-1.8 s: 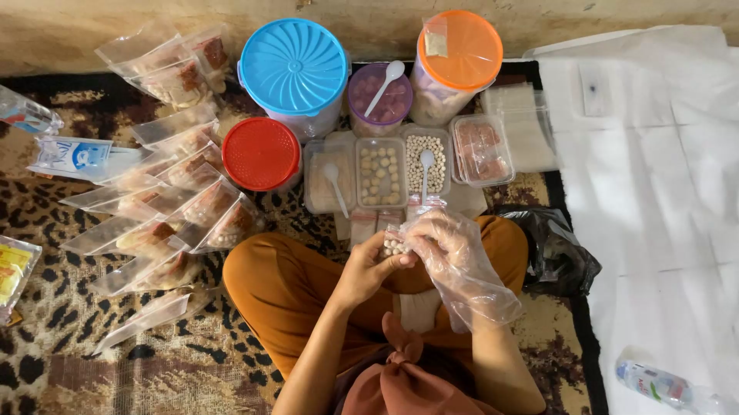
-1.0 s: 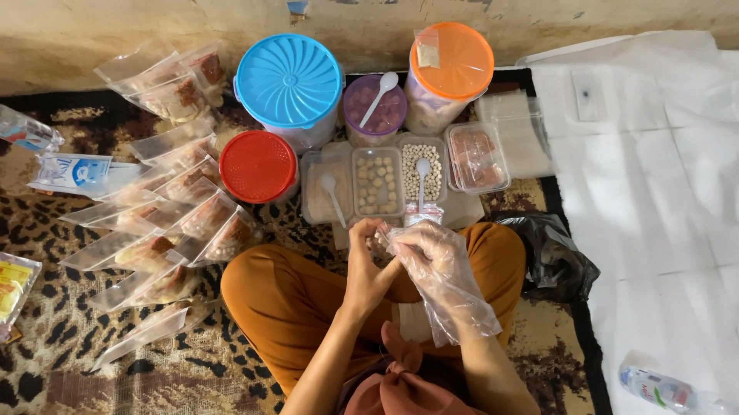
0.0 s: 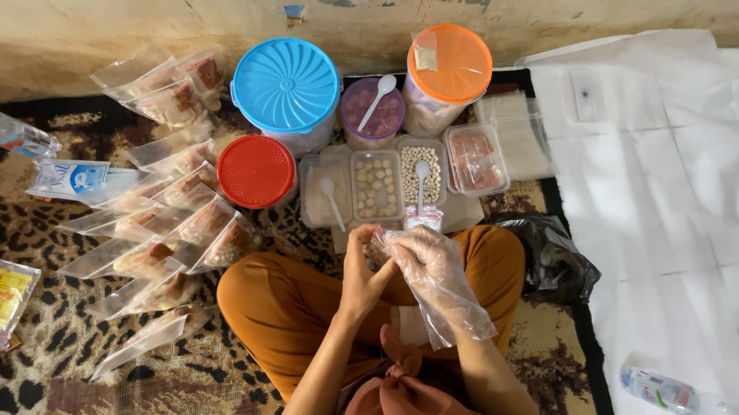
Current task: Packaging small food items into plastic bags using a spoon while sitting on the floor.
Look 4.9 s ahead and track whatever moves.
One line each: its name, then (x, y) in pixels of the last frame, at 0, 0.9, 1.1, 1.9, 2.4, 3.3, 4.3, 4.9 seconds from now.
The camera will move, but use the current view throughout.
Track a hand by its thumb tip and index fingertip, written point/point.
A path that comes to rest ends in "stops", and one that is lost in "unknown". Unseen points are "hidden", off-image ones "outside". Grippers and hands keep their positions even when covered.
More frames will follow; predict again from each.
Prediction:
small clear zip bag of white snack balls: (378, 247) (381, 229) (366, 233) (374, 226) (375, 224) (398, 185) (387, 187) (388, 188)
white plastic spoon: (421, 182) (421, 182) (421, 182) (456, 178) (442, 186) (453, 183) (441, 181) (435, 185)
left hand: (403, 256)/(377, 227) (396, 242)/(378, 217) (383, 237)/(364, 218) (389, 227)/(374, 213) (390, 227)/(374, 213) (410, 194)/(404, 169) (402, 191)/(384, 174) (404, 194)/(389, 174)
right hand: (389, 244)/(385, 245) (400, 223)/(387, 212) (434, 215)/(427, 201) (472, 172)/(469, 169) (457, 185)/(449, 180) (489, 181)/(477, 177) (457, 179)/(450, 177) (460, 180)/(455, 180)

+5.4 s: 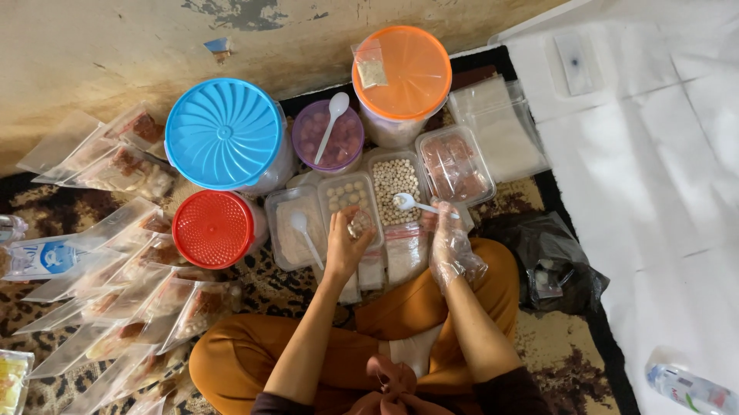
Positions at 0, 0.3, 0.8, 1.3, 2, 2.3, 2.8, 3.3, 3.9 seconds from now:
small clear zip bag of white snack balls: (357, 225) (358, 223) (368, 225) (360, 227) (363, 264) (359, 297) (346, 322) (338, 336) (332, 347)
white plastic spoon: (418, 205) (420, 209) (393, 220) (399, 197) stops
left hand: (376, 232)/(357, 208) (378, 230)/(360, 206) (387, 232)/(372, 207) (378, 232)/(359, 210) (377, 276)/(357, 243) (369, 307)/(361, 291) (359, 327)/(350, 316) (356, 334)/(349, 325) (343, 334)/(346, 321)
right hand: (439, 193)/(429, 199) (452, 205)/(440, 207) (413, 228)/(405, 229) (402, 229)/(392, 212) (376, 263)/(371, 259) (357, 300)/(356, 296) (347, 330)/(345, 331) (339, 349)/(334, 350) (327, 360)/(323, 364)

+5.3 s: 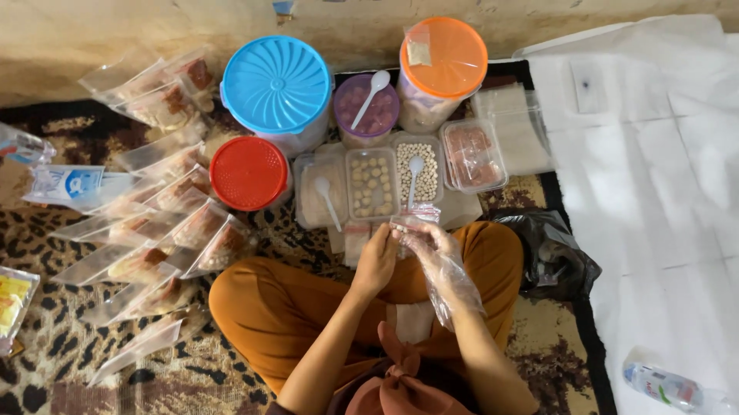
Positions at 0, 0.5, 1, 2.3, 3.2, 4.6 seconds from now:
small clear zip bag of white snack balls: (400, 240) (423, 220) (421, 220) (430, 208) (411, 218) (363, 262)
left hand: (397, 235)/(398, 244) (420, 210)/(419, 218) (415, 204)/(419, 212) (428, 194)/(429, 200) (418, 238)/(411, 224) (387, 278)/(373, 256)
right hand: (395, 237)/(402, 226) (431, 219)/(440, 202) (420, 227)/(430, 212) (428, 202)/(431, 198) (413, 203)/(416, 201) (376, 255)/(375, 259)

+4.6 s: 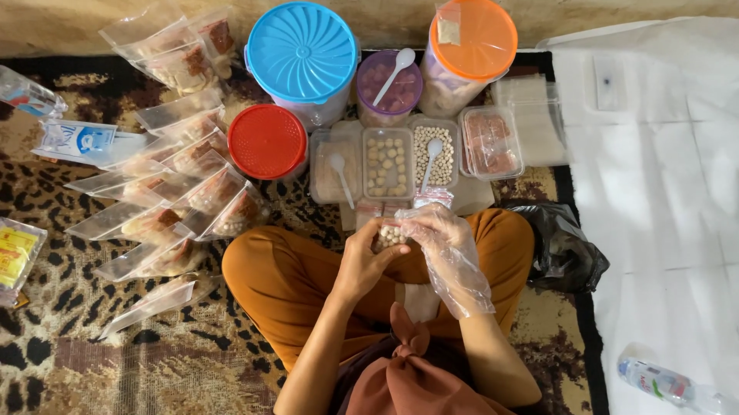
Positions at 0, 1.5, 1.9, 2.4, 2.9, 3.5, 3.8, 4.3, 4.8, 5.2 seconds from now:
small clear zip bag of white snack balls: (391, 233) (419, 219) (433, 208) (439, 192) (442, 185) (441, 180) (429, 192) (417, 206) (399, 224) (396, 225)
left hand: (412, 251)/(398, 229) (424, 217)/(419, 212) (435, 201)/(432, 202) (440, 185)/(433, 189) (435, 176)/(435, 180) (445, 191)/(440, 195) (435, 212)/(422, 206) (415, 223)/(412, 215) (398, 240)/(389, 229) (401, 242)/(392, 224)
right hand: (408, 225)/(406, 230) (422, 212)/(426, 207) (431, 193)/(431, 196) (447, 174)/(450, 177) (450, 167)/(455, 168) (453, 170)/(455, 172) (442, 185)/(440, 187) (429, 200)/(431, 205) (413, 216)/(412, 218) (412, 215)/(412, 215)

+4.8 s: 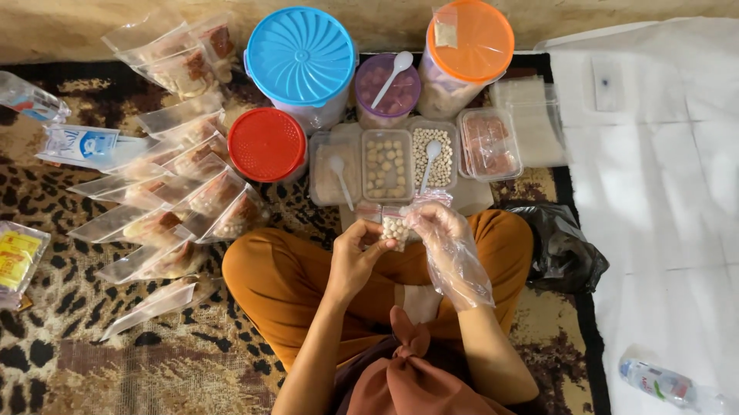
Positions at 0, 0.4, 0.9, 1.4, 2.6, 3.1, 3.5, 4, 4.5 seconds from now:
left hand: (395, 242)/(385, 232) (397, 244)/(388, 227) (405, 255)/(393, 247) (405, 250)/(391, 240) (384, 223)/(383, 225) (392, 227)/(389, 224) stops
right hand: (408, 218)/(408, 220) (408, 217)/(407, 217) (408, 211)/(407, 217) (402, 211)/(402, 221) (400, 227)/(402, 224) (400, 225)/(403, 224) (400, 229)/(401, 229) (398, 227)/(398, 228) (394, 222)/(393, 221)

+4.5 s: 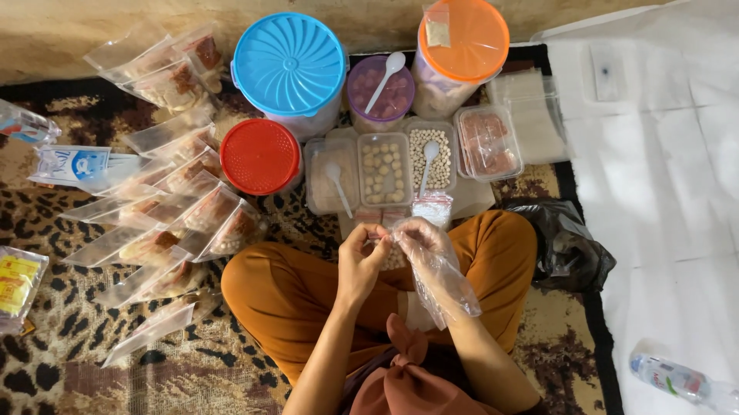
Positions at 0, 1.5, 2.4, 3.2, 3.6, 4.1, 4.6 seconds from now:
small clear zip bag of white snack balls: (393, 250) (393, 244) (392, 248) (445, 69) (436, 18) stops
left hand: (391, 239)/(388, 235) (396, 260)/(388, 250) (395, 250)/(389, 242) (330, 218)/(333, 212) (340, 208)/(346, 207) (346, 207)/(350, 206) (347, 208)/(351, 207)
right hand: (391, 235)/(390, 234) (380, 249)/(384, 238) (391, 245)/(388, 237) (444, 57)/(455, 41) (432, 11)/outside (443, 24)/(441, 3) (446, 11)/outside

